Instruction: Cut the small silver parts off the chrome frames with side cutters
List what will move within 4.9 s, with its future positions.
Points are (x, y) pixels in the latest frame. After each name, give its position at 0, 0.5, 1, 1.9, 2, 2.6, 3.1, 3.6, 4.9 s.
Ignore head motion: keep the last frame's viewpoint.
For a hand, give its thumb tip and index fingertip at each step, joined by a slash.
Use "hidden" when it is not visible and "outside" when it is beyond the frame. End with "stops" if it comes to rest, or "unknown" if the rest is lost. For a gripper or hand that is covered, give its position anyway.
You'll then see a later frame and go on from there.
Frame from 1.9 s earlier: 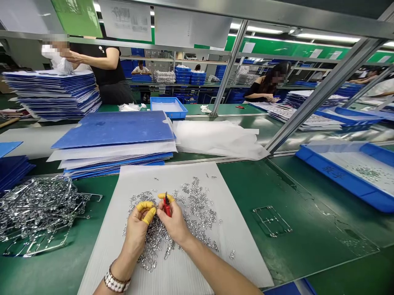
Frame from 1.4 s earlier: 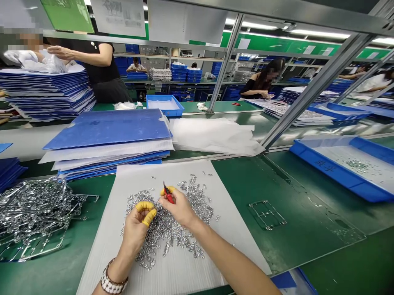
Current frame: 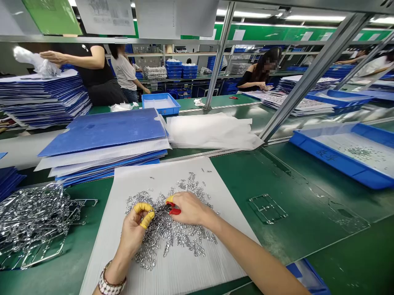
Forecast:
red-handled side cutters: (171, 208) (169, 205) (164, 212) (165, 215) (165, 215) (168, 214) (169, 221) (168, 208) (169, 204)
left hand: (153, 211)/(151, 209) (152, 211)/(149, 208) (152, 212)/(149, 210) (151, 211)/(149, 210) (151, 211)/(149, 210) (151, 216)/(152, 213) (151, 219)/(154, 217) (143, 220)/(144, 215) (151, 212)/(156, 207)
right hand: (176, 212)/(177, 212) (167, 208)/(163, 204) (157, 212)/(155, 210) (158, 211)/(156, 212) (158, 211)/(157, 212) (160, 213)/(158, 211) (164, 216)/(158, 214) (165, 210)/(161, 203) (168, 210)/(163, 202)

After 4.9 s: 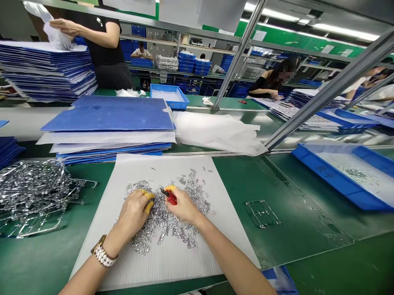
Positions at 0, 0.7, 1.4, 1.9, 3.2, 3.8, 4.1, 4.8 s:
small silver part: hidden (153, 191) (152, 198) (151, 195) (158, 200) stops
left hand: (151, 201)/(156, 197) (150, 194)/(152, 192) (149, 191)/(149, 192) (148, 193)/(147, 192) (157, 198)/(154, 195) stops
right hand: (167, 201)/(163, 193) (170, 201)/(166, 194) (171, 199)/(169, 192) (170, 201)/(167, 193) (163, 200)/(162, 190) (162, 200)/(162, 190) (161, 200)/(161, 190) (160, 202)/(161, 190)

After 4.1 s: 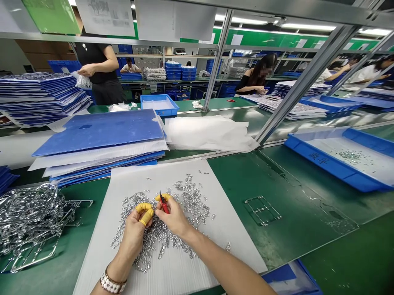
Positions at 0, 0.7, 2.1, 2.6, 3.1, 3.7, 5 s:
red-handled side cutters: (164, 205) (164, 205) (162, 213) (161, 217) (173, 202) (158, 201) (162, 198)
left hand: (153, 208)/(151, 208) (153, 210)/(152, 207) (154, 212)/(154, 211) (153, 210)/(153, 214) (141, 203)/(146, 199) (142, 195)/(144, 195) (128, 198)/(135, 194)
right hand: (157, 211)/(157, 200) (155, 213)/(156, 201) (160, 212)/(153, 201) (162, 214)/(151, 205) (167, 201)/(165, 193) (159, 204)/(151, 198) (156, 201)/(153, 194)

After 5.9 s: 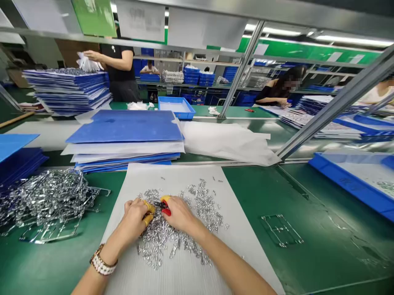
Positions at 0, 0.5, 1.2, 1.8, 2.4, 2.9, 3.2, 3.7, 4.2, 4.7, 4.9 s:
red-handled side cutters: (163, 207) (162, 205) (169, 198) (181, 196) (179, 197) (176, 199) (176, 200) (171, 186) (157, 197) (160, 196) (164, 200)
small silver part: hidden hidden hidden hidden (158, 192) (164, 200) (164, 201) hidden hidden hidden hidden
left hand: (150, 215)/(153, 216) (145, 207)/(147, 209) (149, 203)/(156, 200) (150, 202)/(153, 205) (156, 195)/(155, 192) (162, 200)/(161, 198) (162, 202)/(162, 201) (146, 185)/(147, 184) (147, 199)/(149, 201) (153, 201)/(153, 200) (154, 208)/(155, 205)
right hand: (165, 212)/(161, 205) (167, 208)/(158, 201) (166, 203)/(162, 197) (177, 202)/(173, 192) (175, 201)/(171, 191) (172, 203)/(169, 191) (171, 203)/(168, 191) (173, 189)/(170, 183) (163, 202)/(159, 195) (165, 202)/(162, 196) (167, 205)/(163, 199)

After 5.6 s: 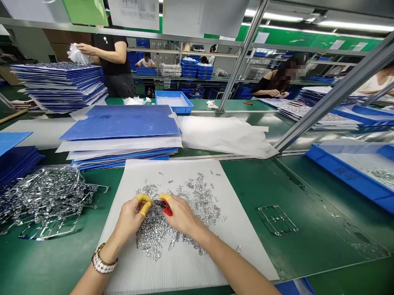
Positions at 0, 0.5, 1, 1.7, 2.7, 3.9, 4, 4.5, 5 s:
red-handled side cutters: (164, 207) (160, 213) (162, 209) (170, 196) (170, 198) (170, 197) (172, 195) (175, 187) (171, 189)
small silver part: hidden (142, 195) (143, 195) (151, 199) (157, 198) (159, 197) (160, 194) (163, 185) (164, 189)
left hand: (149, 202)/(150, 200) (140, 196)/(141, 191) (140, 195)/(142, 191) (149, 197)/(147, 196) (153, 200)/(152, 196) (159, 198)/(156, 195) (160, 196)/(157, 193) (163, 183)/(160, 182) (163, 192)/(163, 187)
right hand: (166, 210)/(159, 199) (163, 216)/(155, 204) (166, 212)/(157, 202) (165, 198)/(161, 190) (159, 201)/(161, 189) (163, 198)/(163, 190) (163, 197)/(164, 188) (166, 187)/(167, 180) (164, 191)/(166, 180)

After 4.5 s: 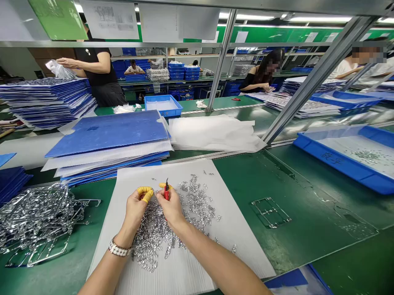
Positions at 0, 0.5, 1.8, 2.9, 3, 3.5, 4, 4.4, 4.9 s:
red-handled side cutters: (167, 192) (164, 195) (164, 210) (167, 205) (167, 205) (158, 223) (162, 217) (166, 200) (165, 199)
small silver part: (155, 192) (156, 196) (151, 208) (150, 205) (150, 205) hidden hidden hidden hidden
left hand: (153, 190)/(152, 189) (155, 199)/(154, 194) (148, 208)/(150, 206) (147, 204)/(147, 202) (147, 203)/(147, 203) (137, 205)/(139, 199) (145, 223)/(149, 222) (142, 212)/(145, 209) (149, 201)/(148, 198)
right hand: (157, 193)/(159, 186) (156, 197)/(158, 187) (167, 213)/(164, 208) (168, 209)/(169, 206) (168, 209)/(168, 206) (162, 224)/(159, 221) (165, 219)/(160, 217) (159, 206)/(156, 198) (158, 202)/(157, 193)

